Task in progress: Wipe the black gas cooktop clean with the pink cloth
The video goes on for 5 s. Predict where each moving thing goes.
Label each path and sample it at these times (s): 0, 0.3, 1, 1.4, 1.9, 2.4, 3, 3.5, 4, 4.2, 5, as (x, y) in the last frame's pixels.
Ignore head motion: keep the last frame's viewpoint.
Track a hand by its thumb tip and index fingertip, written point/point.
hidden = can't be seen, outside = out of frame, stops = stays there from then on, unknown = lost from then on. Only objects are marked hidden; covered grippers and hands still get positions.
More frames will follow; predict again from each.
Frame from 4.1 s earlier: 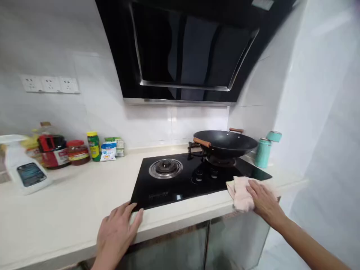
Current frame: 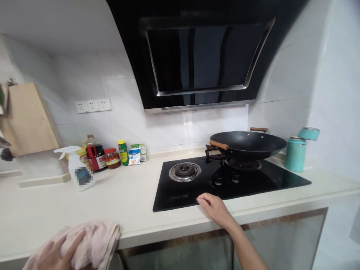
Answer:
pink cloth: hidden (113, 240) (188, 228) (133, 236) (100, 245) (109, 229) (128, 237) (163, 230) (121, 242) (88, 250) (163, 195)
right hand: (200, 199)/(198, 204) (198, 200)/(197, 206) (201, 200)/(201, 207) (200, 201)/(200, 207) (201, 202)/(198, 206) (200, 202)/(199, 207) (201, 202)/(199, 207) (200, 204)/(200, 209) (200, 206)/(200, 210) (200, 205)/(200, 210) (226, 198)/(226, 199)

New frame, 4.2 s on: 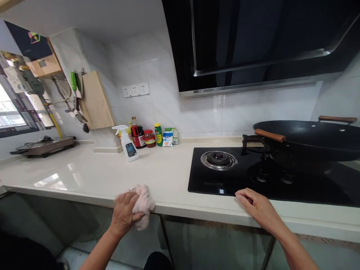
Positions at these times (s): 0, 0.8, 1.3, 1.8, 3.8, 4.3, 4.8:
pink cloth: (138, 205) (195, 176) (204, 181) (230, 191) (209, 145) (201, 152) (202, 164)
left hand: (146, 211)/(142, 197) (198, 163)/(195, 163) (215, 170)/(214, 171) (248, 182)/(243, 176) (215, 149)/(210, 142) (203, 153)/(199, 149) (209, 163)/(205, 157)
right hand: (238, 196)/(237, 200) (273, 195)/(270, 196) (273, 194)/(271, 196) (278, 208)/(271, 198) unknown

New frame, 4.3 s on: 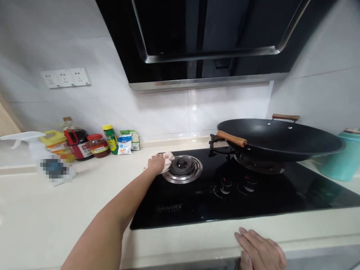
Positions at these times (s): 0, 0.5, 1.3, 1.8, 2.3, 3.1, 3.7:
pink cloth: (164, 161) (161, 178) (204, 247) (217, 253) (189, 259) outside (237, 247)
left hand: (165, 162)/(162, 158) (170, 177)/(166, 169) (225, 248)/(212, 233) outside/(240, 247) outside/(209, 249) (124, 266)/(115, 246) (266, 268)/(261, 240)
right hand: (245, 252)/(236, 238) (245, 250)/(236, 237) (244, 250)/(236, 239) (263, 269)/(250, 242) (253, 260)/(244, 244) (252, 258)/(243, 246) (297, 255)/(279, 230)

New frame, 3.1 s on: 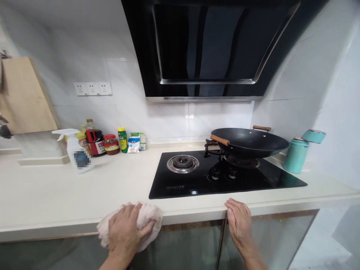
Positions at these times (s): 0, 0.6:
pink cloth: (132, 224) (222, 210)
left hand: (149, 217)/(142, 206) (239, 220)/(237, 203)
right hand: (230, 211)/(225, 206) (257, 211)/(250, 201)

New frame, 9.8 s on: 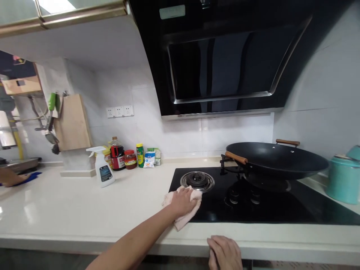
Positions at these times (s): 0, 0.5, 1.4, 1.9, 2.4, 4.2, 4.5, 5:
pink cloth: (184, 205) (207, 220) (212, 197) (221, 177) (190, 170) (229, 179) (217, 183) (212, 203)
left hand: (197, 199)/(193, 190) (230, 227)/(227, 209) (193, 210)/(192, 197) (195, 209)/(194, 197) (197, 211)/(197, 197) (194, 208)/(193, 196) (193, 204)/(193, 195) (190, 200)/(193, 193)

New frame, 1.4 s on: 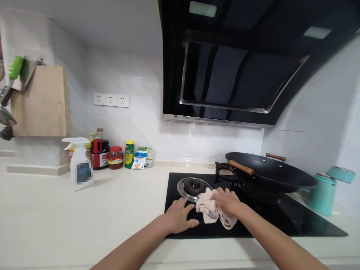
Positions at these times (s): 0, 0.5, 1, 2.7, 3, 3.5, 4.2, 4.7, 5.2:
pink cloth: (215, 208) (218, 185) (185, 176) (227, 188) (218, 191) (218, 214) (276, 208) (278, 218) (241, 252)
left hand: (199, 223)/(194, 206) (201, 222)/(195, 207) (202, 225)/(198, 207) (199, 220)/(195, 206) (198, 215)/(194, 205) (193, 210)/(194, 203) stops
right hand: (218, 203)/(212, 201) (214, 183)/(218, 181) (182, 175)/(187, 172) (223, 191)/(222, 186) (212, 194)/(214, 191) (215, 226)/(218, 217) (275, 209)/(272, 203) (271, 217)/(271, 211) (228, 265)/(229, 250)

